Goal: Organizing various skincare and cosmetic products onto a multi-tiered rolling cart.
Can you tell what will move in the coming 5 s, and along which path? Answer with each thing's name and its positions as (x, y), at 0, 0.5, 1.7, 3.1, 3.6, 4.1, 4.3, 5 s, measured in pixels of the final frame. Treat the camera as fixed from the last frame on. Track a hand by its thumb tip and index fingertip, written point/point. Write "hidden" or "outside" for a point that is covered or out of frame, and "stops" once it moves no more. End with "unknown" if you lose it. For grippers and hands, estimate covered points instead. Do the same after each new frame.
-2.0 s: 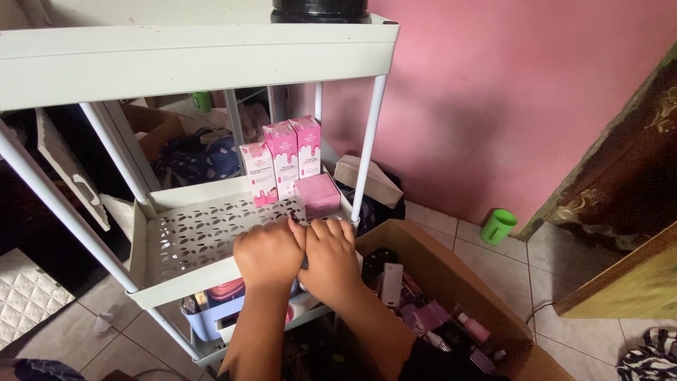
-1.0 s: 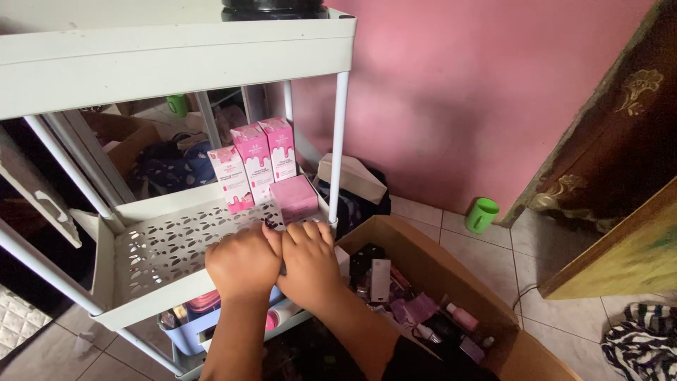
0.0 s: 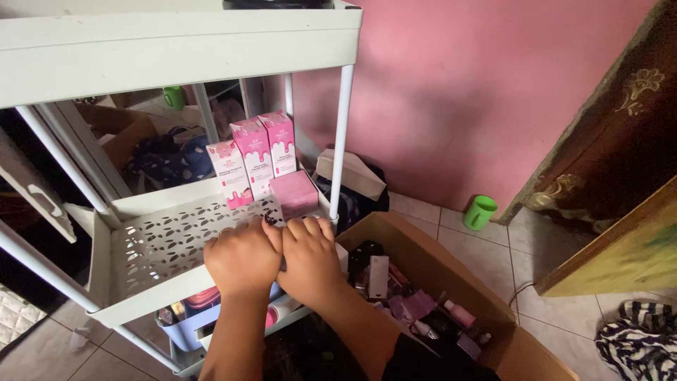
right hand: (277, 256)/(271, 227) (276, 258)/(268, 223) (276, 256)/(283, 240) (275, 253)/(283, 243) (273, 257)/(279, 240) (272, 256)/(280, 240) (273, 257)/(275, 235) (284, 262)/(283, 239)

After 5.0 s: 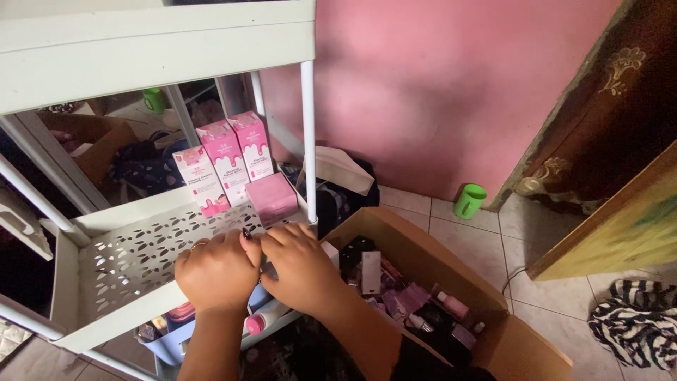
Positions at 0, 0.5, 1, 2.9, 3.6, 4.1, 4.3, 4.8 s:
gray patterned cosmetic pouch with purple zipper: hidden hidden hidden hidden (407, 311) (376, 319) (362, 330) (315, 316)
left hand: (241, 234)/(233, 252) (242, 232)/(234, 252) (238, 234)/(233, 254) (238, 233)/(233, 254) (242, 230)/(235, 250) (260, 282)/(250, 260) (251, 320)/(241, 298) (272, 318)/(218, 310)
right hand: (263, 271)/(259, 247) (268, 271)/(258, 235) (324, 219)/(315, 210) unknown

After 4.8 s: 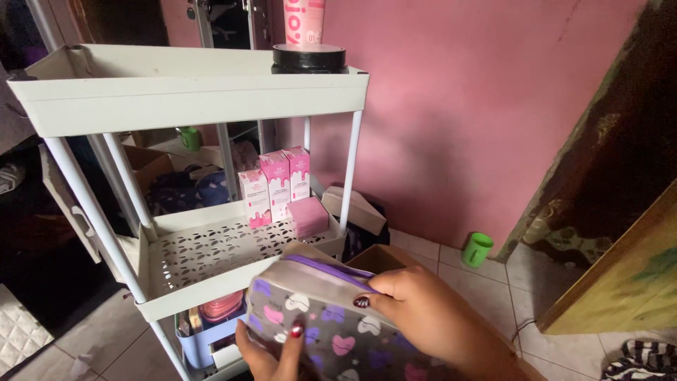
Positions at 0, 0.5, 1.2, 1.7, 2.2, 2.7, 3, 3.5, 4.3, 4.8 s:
gray patterned cosmetic pouch with purple zipper: (333, 323) (296, 271) (267, 283) (269, 295) (275, 292) (267, 297) (264, 301) (267, 297) (273, 288) (273, 296)
left hand: (292, 328)/(243, 319) (279, 237)/(195, 231) (213, 239)/(168, 194) (200, 243)/(179, 198) (212, 250)/(188, 201) (212, 258)/(193, 202) (210, 256)/(190, 206) (206, 256)/(187, 208) (209, 239)/(195, 200) (206, 247)/(187, 207)
right hand: (366, 305)/(374, 305) (314, 237)/(324, 243) (280, 232)/(267, 219) (280, 251)/(253, 235) (236, 238)/(223, 231) (212, 248)/(215, 231) (215, 255)/(217, 231) (213, 258)/(213, 236) (261, 292)/(255, 251) (266, 311)/(255, 275)

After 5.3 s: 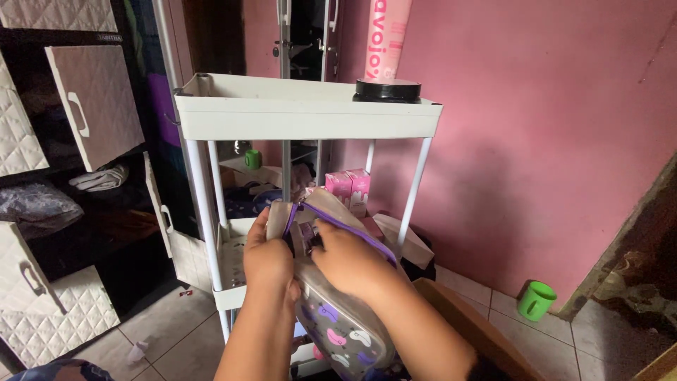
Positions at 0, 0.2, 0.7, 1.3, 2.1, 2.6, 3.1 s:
gray patterned cosmetic pouch with purple zipper: (333, 294) (331, 294) (335, 294) (337, 293) (343, 295) (378, 312) (374, 327)
left hand: (285, 248)/(274, 207) (285, 249)/(274, 207) (288, 248)/(276, 207) (290, 245)/(278, 208) (289, 257)/(280, 213) (340, 290)/(329, 235) (337, 339)/(340, 297)
right hand: (318, 246)/(322, 218) (295, 248)/(301, 225) (289, 249)/(301, 216) (294, 248)/(299, 227) (290, 252)/(292, 222) (338, 293)/(330, 255) (364, 348)/(356, 343)

